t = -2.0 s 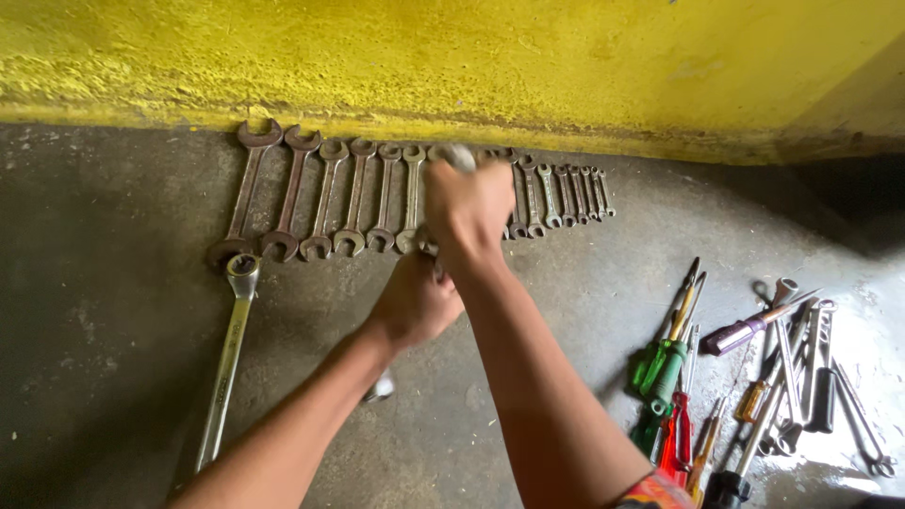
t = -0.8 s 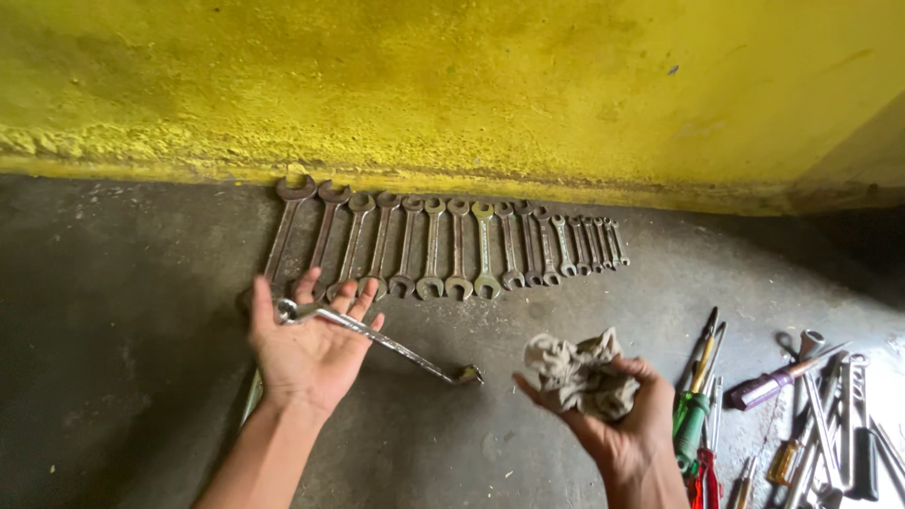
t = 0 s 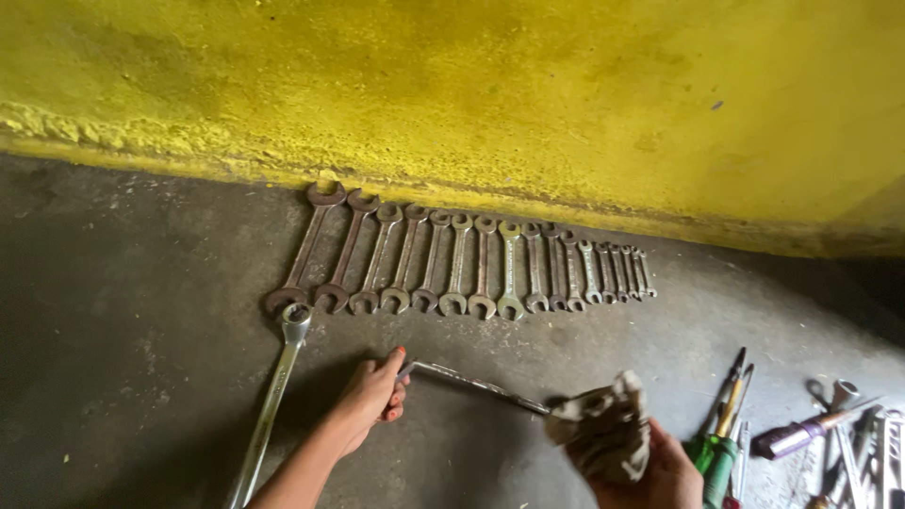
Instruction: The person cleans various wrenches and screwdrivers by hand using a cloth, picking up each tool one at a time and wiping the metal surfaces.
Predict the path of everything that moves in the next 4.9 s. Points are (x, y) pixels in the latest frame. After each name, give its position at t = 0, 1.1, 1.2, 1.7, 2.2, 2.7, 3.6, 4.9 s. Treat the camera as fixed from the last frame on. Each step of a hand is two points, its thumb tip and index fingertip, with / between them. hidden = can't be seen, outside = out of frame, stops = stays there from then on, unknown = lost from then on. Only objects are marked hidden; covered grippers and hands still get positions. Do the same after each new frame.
dirty grey cloth: (604, 428) (530, 398) (544, 401) (459, 364) (592, 405) (583, 375) (573, 275) (517, 354)
worn chrome ring wrench: (478, 385) (491, 400) (491, 399) (502, 404) (493, 408) (494, 394) (558, 319) (511, 367)
left hand: (403, 348)/(403, 384) (421, 352)/(422, 379) (421, 352)/(421, 380) (414, 350)/(418, 371) (413, 356)/(412, 385) (406, 349)/(408, 375) (546, 268)/(556, 230) (507, 269)/(512, 265)
right hand: (642, 418)/(609, 391) (534, 446)/(512, 392) (544, 443)/(526, 393) (467, 420)/(444, 371) (591, 434)/(599, 406) (595, 357)/(596, 371) (614, 263)/(576, 275) (533, 326)/(517, 348)

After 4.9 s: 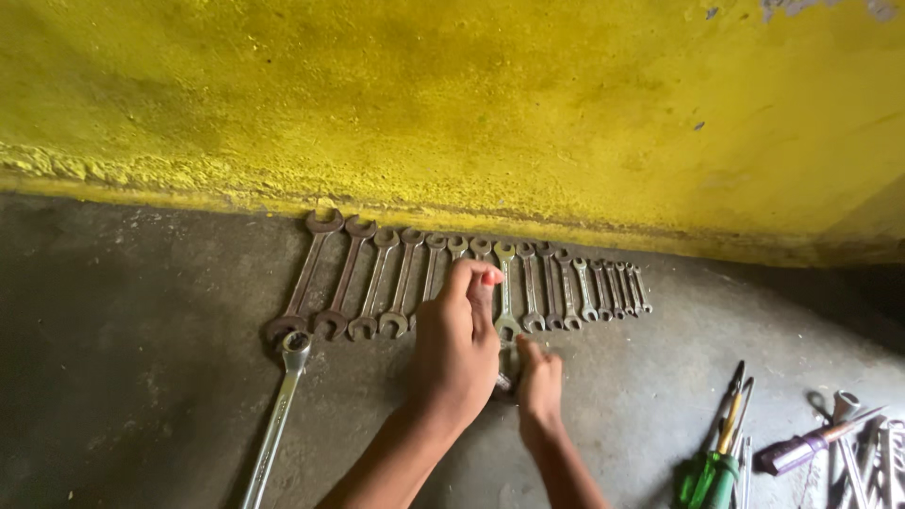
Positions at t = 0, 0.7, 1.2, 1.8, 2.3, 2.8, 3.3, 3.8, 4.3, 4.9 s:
dirty grey cloth: (512, 365) (502, 379) (501, 356) (528, 377) (569, 338) (610, 239) (591, 294) (599, 362) (664, 328) (630, 374)
worn chrome ring wrench: (502, 379) (484, 375) (477, 369) (478, 378) (494, 348) (517, 295) (545, 339) (646, 425) (634, 390) (625, 419)
left hand: (488, 284)/(493, 280) (456, 279)/(458, 276) (429, 313)/(440, 297) (398, 316)/(414, 323) (443, 360)/(417, 362) (504, 341)/(486, 374) (540, 351)/(536, 364) (681, 401)/(694, 385) (659, 373)/(681, 363) (632, 402)/(658, 368)
right hand: (526, 337)/(511, 359) (525, 386)/(511, 369) (447, 389)/(450, 339) (549, 399)/(538, 360) (589, 352)/(559, 322) (609, 253)/(614, 220) (581, 308)/(585, 297) (644, 354)/(609, 343) (663, 343)/(656, 325) (650, 376)/(636, 354)

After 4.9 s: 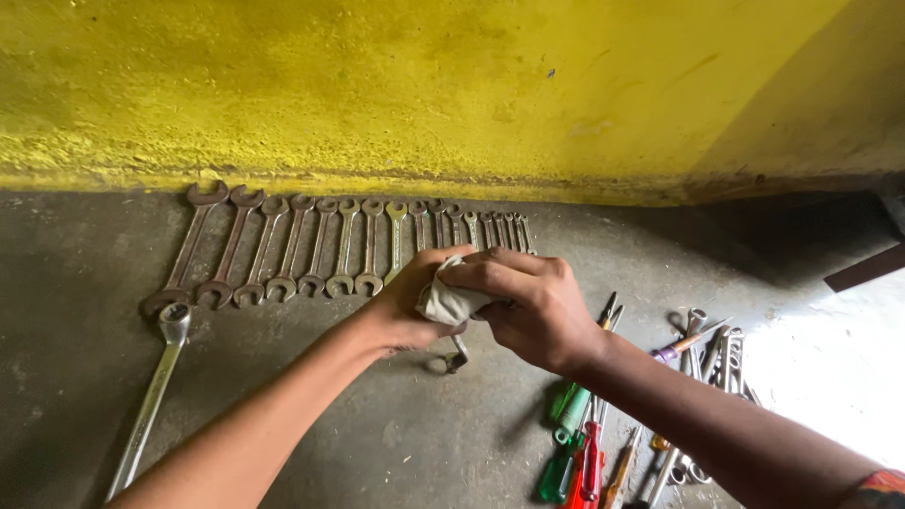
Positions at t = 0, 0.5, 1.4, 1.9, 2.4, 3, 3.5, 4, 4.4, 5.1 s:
dirty grey cloth: (452, 294) (492, 286) (489, 299) (558, 267) (547, 287) (514, 269) (513, 276) (511, 291) (483, 263) (487, 277)
worn chrome ring wrench: (457, 336) (461, 345) (460, 347) (465, 290) (479, 274) (460, 323) (457, 328) (455, 319) stops
left hand: (472, 324)/(492, 291) (509, 304)/(516, 271) (497, 277)/(505, 287) (479, 297)/(486, 250) (511, 280)/(507, 229) (465, 279)/(495, 247) (438, 265)/(484, 253) (458, 271)/(486, 239) (477, 265)/(486, 245) (471, 287)/(486, 233)
right hand: (474, 295)/(453, 274) (489, 277)/(476, 272) (489, 309)/(479, 279) (566, 269)/(538, 272) (544, 272)/(545, 255) (496, 289)/(504, 265) (493, 271)/(490, 261) (501, 268)/(497, 257) (503, 269)/(503, 266) (496, 279)/(498, 285)

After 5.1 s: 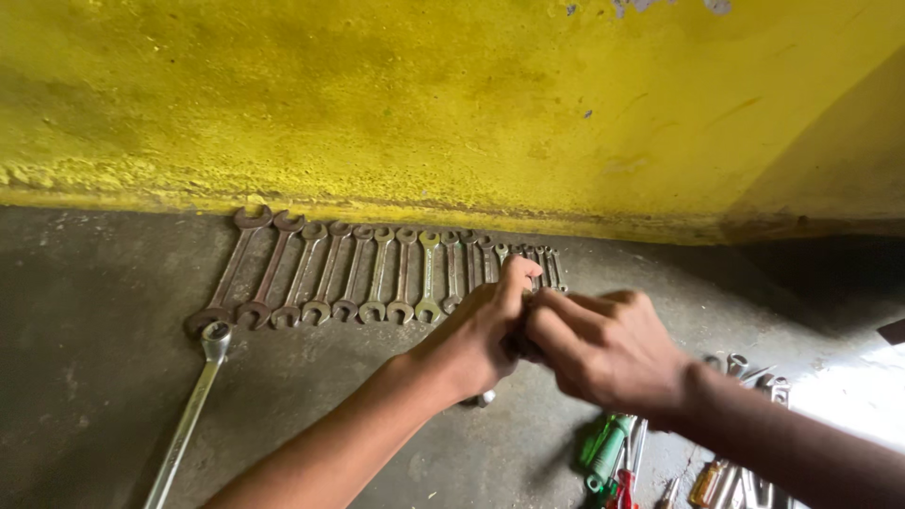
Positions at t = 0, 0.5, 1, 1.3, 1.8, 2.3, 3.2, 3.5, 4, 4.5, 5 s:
dirty grey cloth: (529, 320) (527, 340) (553, 314) (497, 321) (360, 343) (358, 339) (370, 338) (376, 337) (523, 322) (822, 391) outside
worn chrome ring wrench: (498, 361) (495, 363) (479, 332) (393, 395) (248, 455) (249, 450) (240, 453) (271, 385) stops
shiny offset ring wrench: (754, 420) (754, 420) (754, 420) (754, 420) (754, 420) (754, 420) (754, 420) (754, 420) (754, 420) (754, 420) (871, 442)
left hand: (510, 327)/(528, 276) (504, 327)/(520, 272) (476, 319)/(490, 305) (401, 314)/(406, 316) (278, 378)/(278, 388) (283, 378)/(267, 378) (271, 401)/(254, 388) (274, 400)/(253, 376) (390, 300)/(378, 277) (636, 293)/(623, 276) (715, 320)/(699, 310)
right hand: (537, 322)/(540, 328) (536, 320)/(527, 322) (569, 297)/(543, 300) (508, 298)/(480, 319) (376, 308)/(348, 336) (367, 306)/(345, 334) (375, 304)/(358, 330) (379, 304)/(363, 327) (506, 309)/(506, 310) (782, 339)/(769, 361) (760, 465)/(773, 473)

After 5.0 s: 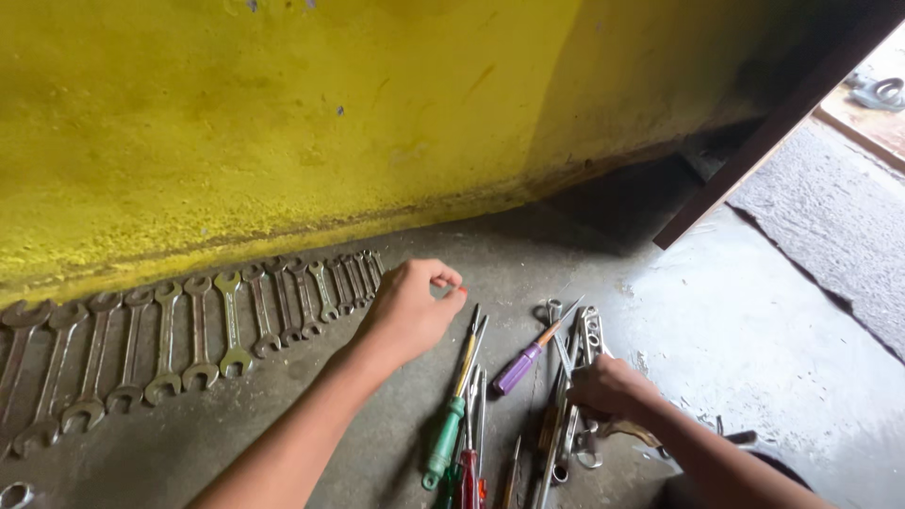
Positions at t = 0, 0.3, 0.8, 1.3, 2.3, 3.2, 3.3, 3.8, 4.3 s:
dirty grey cloth: (622, 421) (654, 324) (546, 240) (469, 291) (476, 281) (421, 311) (413, 345) (439, 241) (443, 266)
shiny offset ring wrench: (567, 368) (613, 325) (428, 236) (292, 341) (200, 328) (162, 337) (153, 353) (118, 297) (99, 312)
purple-handled screwdriver: (533, 351) (533, 351) (418, 347) (335, 349) stops
teal-green-handled screwdriver: (457, 403) (457, 403) (413, 400) (338, 366) stops
translucent green screwdriver with yellowish shaft: (462, 382) (462, 382) (440, 407) (406, 395) stops
left hand: (461, 291)/(453, 284) (433, 278)/(429, 282) (346, 222)/(362, 237) (278, 280)/(283, 319) (212, 265)/(173, 328) (137, 275)/(102, 328) (130, 270)/(80, 330) (115, 231)/(102, 319) (117, 233)/(111, 316)
right hand: (576, 395)/(588, 397) (626, 336)/(641, 343) (523, 268)/(535, 252) (443, 329)/(432, 304) (476, 299)/(446, 251) (412, 278)/(422, 298) (396, 306)/(420, 332) (441, 185)/(426, 223) (447, 213)/(431, 235)

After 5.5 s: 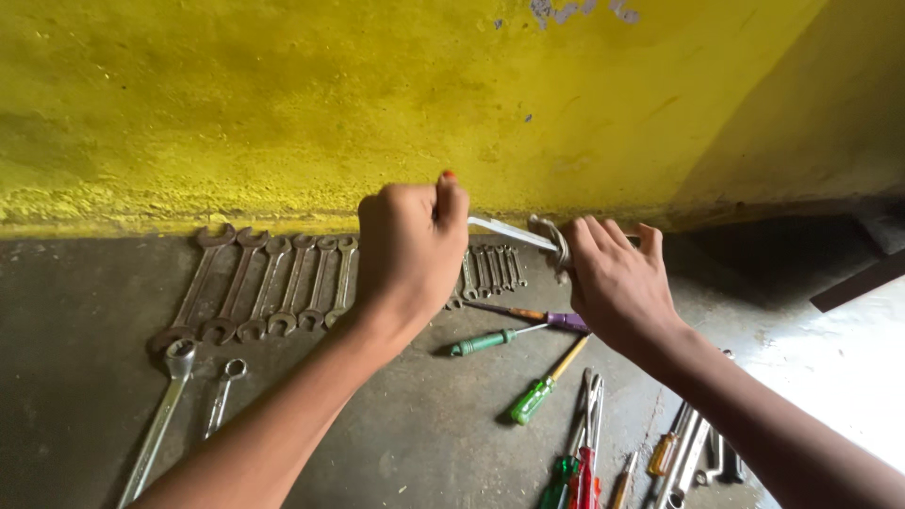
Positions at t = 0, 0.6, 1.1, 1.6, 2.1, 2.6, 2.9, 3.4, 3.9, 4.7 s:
dirty grey cloth: (554, 247) (522, 247) (523, 299) (516, 353) (594, 151) (605, 245) (618, 260) (592, 249) (613, 215) (571, 259)
shiny offset ring wrench: (523, 236) (523, 253) (511, 231) (485, 224) (510, 233) (467, 267) (481, 279) (474, 282) (485, 271) (457, 277)
left hand: (461, 180)/(453, 253) (493, 215)/(489, 269) (507, 194)/(474, 166) (470, 204)/(498, 229) (513, 247)/(515, 248) (480, 255)/(498, 259) (492, 262)/(505, 287) (473, 295)/(483, 310) (485, 292)/(493, 296) (466, 296)/(478, 306)
right hand: (579, 265)/(573, 245) (555, 263)/(539, 243) (529, 303)/(542, 293) (511, 267)/(501, 299) (610, 164)/(590, 124) (577, 223)/(590, 227) (586, 208)/(596, 226) (590, 233)/(594, 256) (602, 212)/(594, 230) (568, 233)/(587, 263)

